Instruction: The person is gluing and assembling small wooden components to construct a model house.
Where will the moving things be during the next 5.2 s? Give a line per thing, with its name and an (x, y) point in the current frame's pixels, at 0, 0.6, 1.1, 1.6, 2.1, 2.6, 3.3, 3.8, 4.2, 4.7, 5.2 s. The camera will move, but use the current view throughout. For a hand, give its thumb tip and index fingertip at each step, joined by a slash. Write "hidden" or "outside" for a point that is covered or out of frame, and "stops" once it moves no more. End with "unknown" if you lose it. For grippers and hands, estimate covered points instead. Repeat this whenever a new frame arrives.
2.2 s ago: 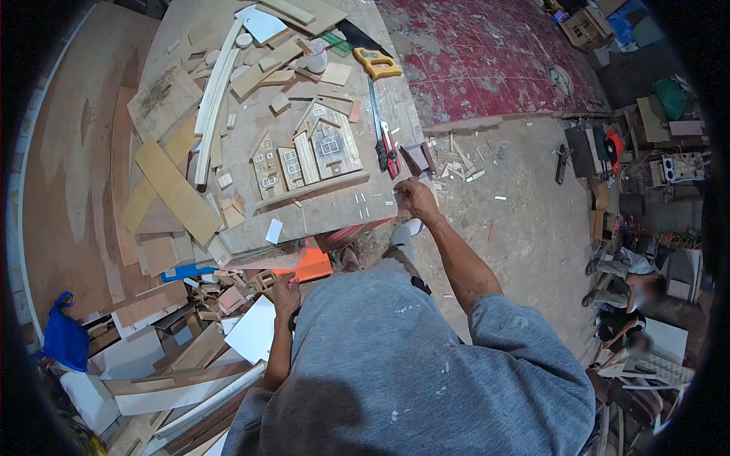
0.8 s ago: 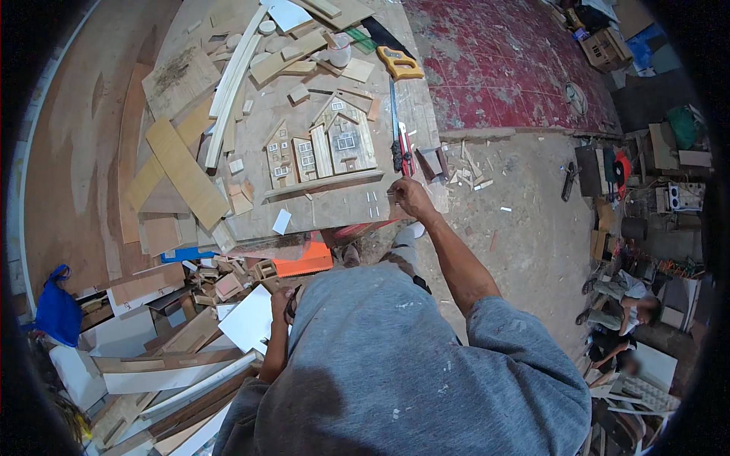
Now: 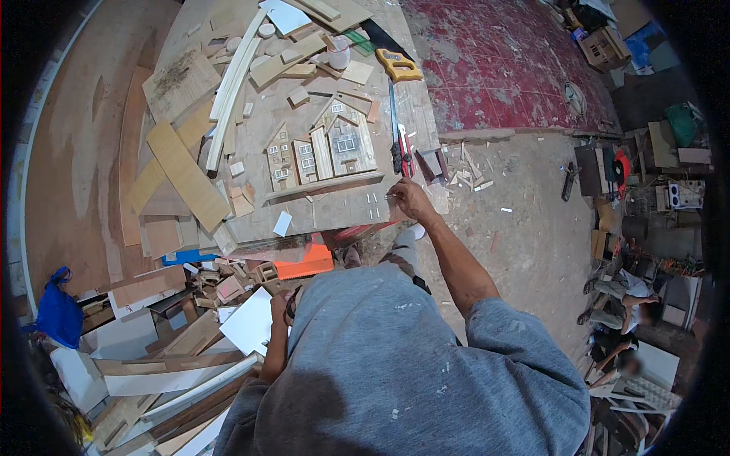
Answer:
small thin white strip: (389, 195) (409, 196) (403, 199) (396, 202) (361, 235) (378, 233) (370, 238) (361, 238) (370, 237) (390, 224) (408, 209)
left hand: (291, 295)/(291, 292) (293, 294)/(292, 290) (291, 297)/(288, 292) (288, 276)/(287, 274) (362, 234)/(366, 237) (373, 230)/(377, 226) (366, 237)/(370, 230) (357, 235)/(361, 228) (365, 236)/(372, 226) (387, 223)/(392, 213) (403, 208)/(404, 201)
right hand: (399, 198)/(392, 193) (412, 198)/(411, 192) (383, 200)/(395, 200) (385, 203)/(393, 198) (366, 246)/(370, 234) (379, 243)/(382, 228) (371, 247)/(372, 234) (363, 248)/(364, 233) (373, 247)/(373, 231) (394, 233)/(394, 219) (407, 219)/(408, 202)

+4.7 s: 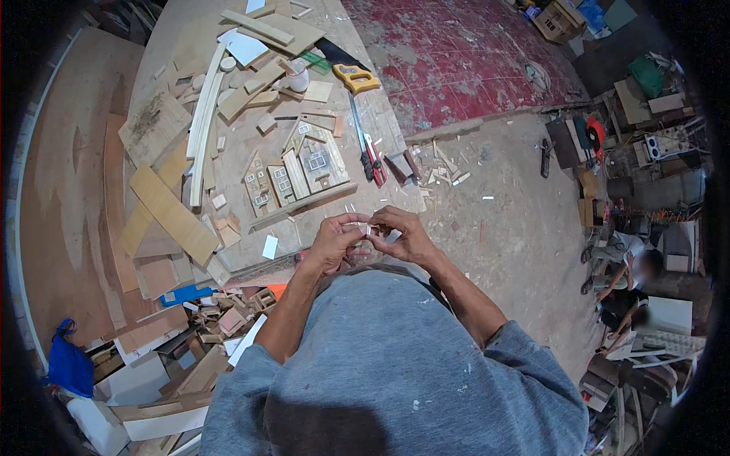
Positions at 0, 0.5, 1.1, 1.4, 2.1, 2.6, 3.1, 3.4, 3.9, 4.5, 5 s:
small thin white strip: (368, 229) (383, 212) (380, 215) (394, 209) (409, 200) (390, 199) (367, 198) (370, 194) (367, 193) (370, 195) (375, 198)
left hand: (365, 228)/(369, 219) (378, 211)/(378, 205) (376, 215)/(375, 207) (370, 219)/(369, 214) (369, 202)/(371, 198) (361, 208)/(358, 204) (363, 199)/(363, 194) (366, 194)/(366, 190) (363, 192)/(365, 189) (367, 197)/(367, 190) (370, 199)/(370, 194)
right hand: (373, 237)/(371, 224) (384, 222)/(381, 206) (380, 224)/(378, 211) (397, 217)/(396, 206) (408, 201)/(408, 199) (387, 203)/(386, 202) (374, 197)/(373, 199) (376, 199)/(374, 196) (373, 198)/(368, 187) (377, 201)/(369, 189) (377, 208)/(371, 193)

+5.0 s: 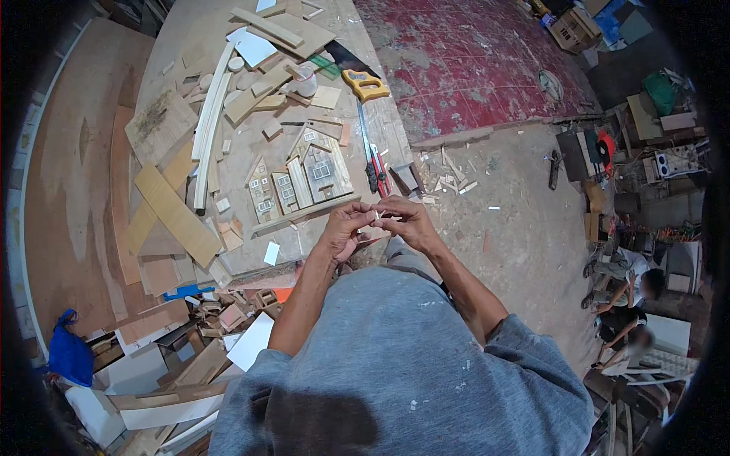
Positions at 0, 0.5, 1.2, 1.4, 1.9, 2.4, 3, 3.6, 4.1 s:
small thin white strip: (376, 214) (379, 218) (381, 217) (380, 218) (398, 210) hidden hidden hidden (418, 169)
left hand: (372, 215)/(372, 209) (375, 219)/(375, 210) (378, 217)/(375, 210) (377, 219)/(375, 212) (355, 243)/(355, 239) (362, 218)/(363, 211) (410, 184)/(393, 181) (409, 174)/(392, 174) (394, 161)/(403, 155)
right hand: (378, 225)/(372, 209) (383, 230)/(379, 213) (384, 227)/(381, 211) (383, 229)/(379, 214) (400, 222)/(401, 214) (395, 207)/(394, 201) (425, 192)/(418, 183) (425, 178)/(421, 179) (422, 171)/(421, 164)

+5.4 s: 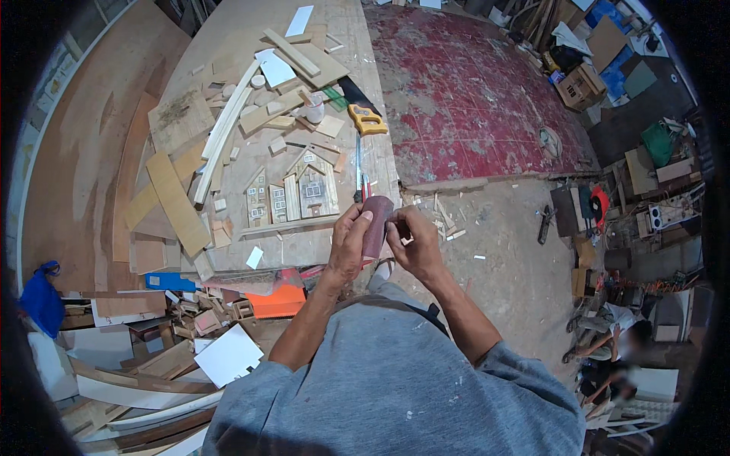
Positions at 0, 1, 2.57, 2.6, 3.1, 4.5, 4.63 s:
small thin white strip: (388, 223) hidden (385, 231) (383, 230) (361, 244) (353, 257) (356, 259)
dark red sandpaper block: (375, 226) (394, 208) (387, 213) stops
left hand: (367, 214)/(379, 211) (404, 217)/(395, 208) (376, 229)/(381, 231) (375, 228)/(380, 231) (357, 243)/(362, 243) (347, 254)/(356, 253) (351, 255)/(360, 254)
right hand: (388, 230)/(390, 226) (456, 253)/(456, 251) (393, 233)/(392, 228) (389, 232)/(388, 227) (365, 245)/(363, 239) (358, 264)/(355, 254) (359, 267)/(356, 256)

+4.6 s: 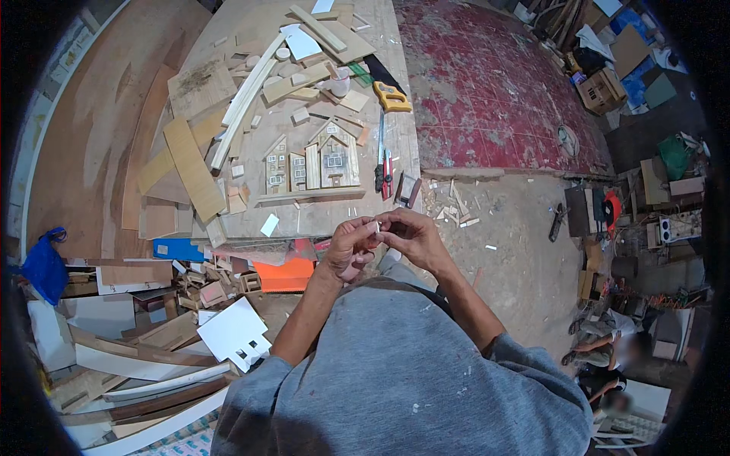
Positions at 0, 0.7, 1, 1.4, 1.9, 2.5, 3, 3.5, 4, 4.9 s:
small thin white strip: (378, 227) (379, 237) (376, 238) (354, 199) (347, 236) (360, 233) (382, 233) (382, 211) (362, 208) (341, 190)
left hand: (372, 223)/(381, 222) (371, 232)/(379, 237) (366, 234)/(374, 241) (343, 198)/(350, 203) (341, 232)/(349, 237) (357, 231)/(363, 234) (376, 230)/(381, 235) (376, 213)/(381, 215) (330, 227)/(330, 227) (336, 190)/(342, 194)
right hand: (381, 235)/(378, 224) (382, 248)/(381, 233) (377, 245)/(377, 232) (355, 209)/(355, 197) (350, 243)/(351, 228) (363, 242)/(362, 228) (385, 238)/(383, 227) (387, 216)/(383, 203) (372, 212)/(365, 208) (347, 196)/(343, 182)

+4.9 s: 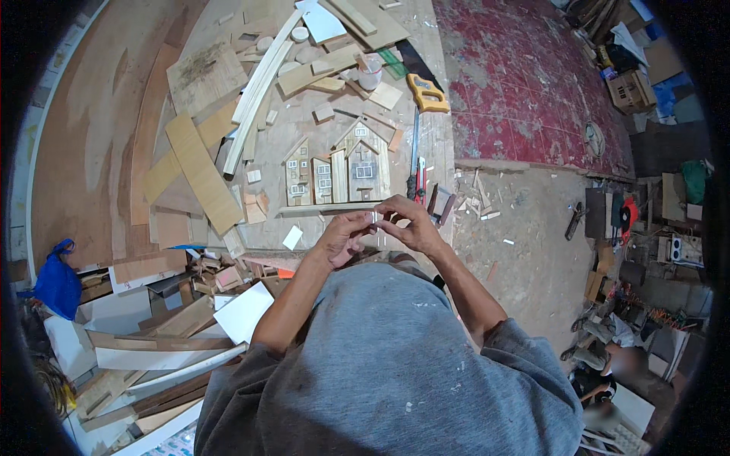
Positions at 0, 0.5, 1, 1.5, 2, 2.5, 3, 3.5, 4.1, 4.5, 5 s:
small thin white strip: (374, 217) (389, 218) (388, 225) (365, 235) (351, 160) hidden hidden hidden hidden hidden hidden
left hand: (369, 216)/(374, 219) (383, 216)/(389, 220) (383, 224)/(388, 226) (361, 231)/(365, 235) (307, 252)/(310, 255) (299, 272)/(301, 274) (299, 271)/(299, 273) (330, 250)/(329, 251) (318, 255)/(317, 255) (305, 258)/(307, 259) (325, 243)/(324, 244)
right hand: (381, 224)/(377, 208) (392, 227)/(389, 212) (390, 235)/(387, 218) (374, 232)/(371, 226) (353, 168)/(351, 163) (346, 168)/(345, 165) (348, 169)/(346, 164) (405, 201)/(403, 192) (383, 232)/(379, 226) (349, 176)/(350, 174) (352, 173)/(350, 169)

